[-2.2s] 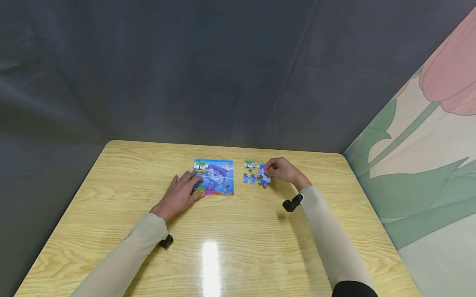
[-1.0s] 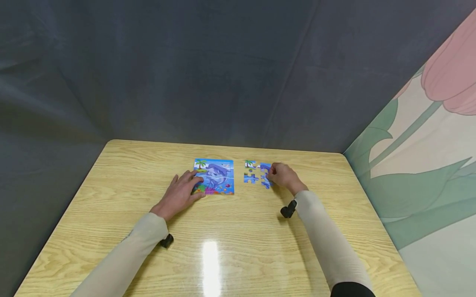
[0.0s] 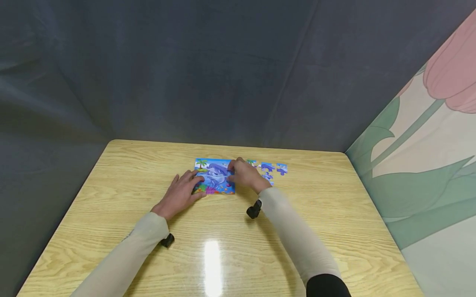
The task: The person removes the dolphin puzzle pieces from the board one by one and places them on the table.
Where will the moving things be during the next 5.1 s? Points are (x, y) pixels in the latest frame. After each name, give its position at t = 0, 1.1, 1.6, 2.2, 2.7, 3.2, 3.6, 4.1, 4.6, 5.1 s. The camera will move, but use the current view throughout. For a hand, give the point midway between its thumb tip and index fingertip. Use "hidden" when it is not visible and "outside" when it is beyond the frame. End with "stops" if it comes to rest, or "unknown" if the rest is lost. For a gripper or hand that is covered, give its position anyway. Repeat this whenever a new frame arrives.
blue dolphin snout puzzle piece: (228, 177) (225, 176) (226, 176) (226, 175) (226, 174) (241, 170) (265, 172) (281, 179) stops
right hand: (233, 175) (226, 176) (227, 173) (230, 178) (232, 174) (249, 169) (272, 172) (288, 178) (288, 179) (291, 169)

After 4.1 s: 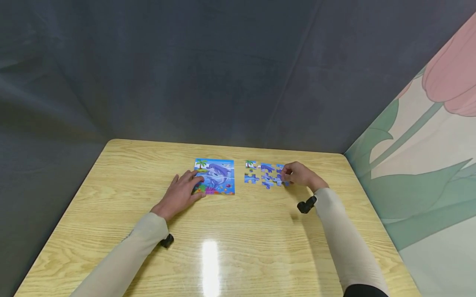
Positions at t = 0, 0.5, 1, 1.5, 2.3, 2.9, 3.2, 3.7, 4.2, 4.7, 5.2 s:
green seaweed corner puzzle piece: (201, 188) (201, 188) (201, 188) (201, 188) (201, 188) (198, 186) (199, 186) (200, 186) (209, 182) (235, 185) (246, 191)
right hand: (288, 179) (288, 180) (291, 169) (263, 165) (209, 184) (205, 183) (205, 183) (209, 180) (216, 176) (243, 178) (254, 186)

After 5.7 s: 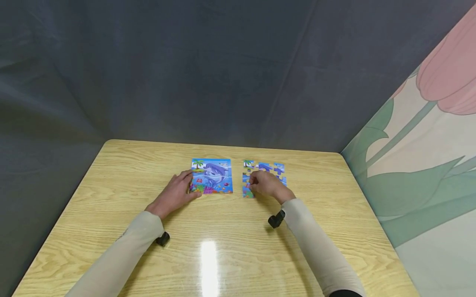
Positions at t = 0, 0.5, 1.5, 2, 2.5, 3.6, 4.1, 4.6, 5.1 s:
pink coral edge puzzle piece: (211, 189) (211, 189) (211, 189) (209, 189) (209, 189) (213, 184) (241, 177) (268, 192) (269, 196)
right hand: (255, 187) (256, 186) (212, 187) (212, 187) (213, 188) (221, 180) (250, 175) (277, 187) (277, 192)

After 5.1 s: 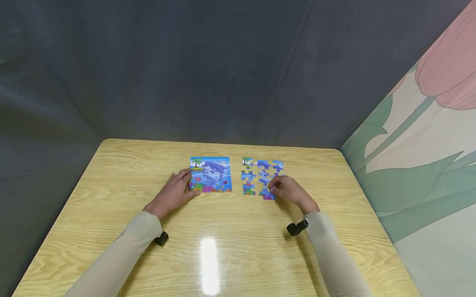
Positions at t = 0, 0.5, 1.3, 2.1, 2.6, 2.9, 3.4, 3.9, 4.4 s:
red fish corner puzzle piece: (225, 186) (225, 186) (225, 186) (220, 185) (221, 184) (238, 182) (278, 182) (287, 193) hidden
right hand: (276, 190) (275, 188) (224, 183) (222, 183) (225, 176) (242, 176) (284, 175) (293, 185) unknown

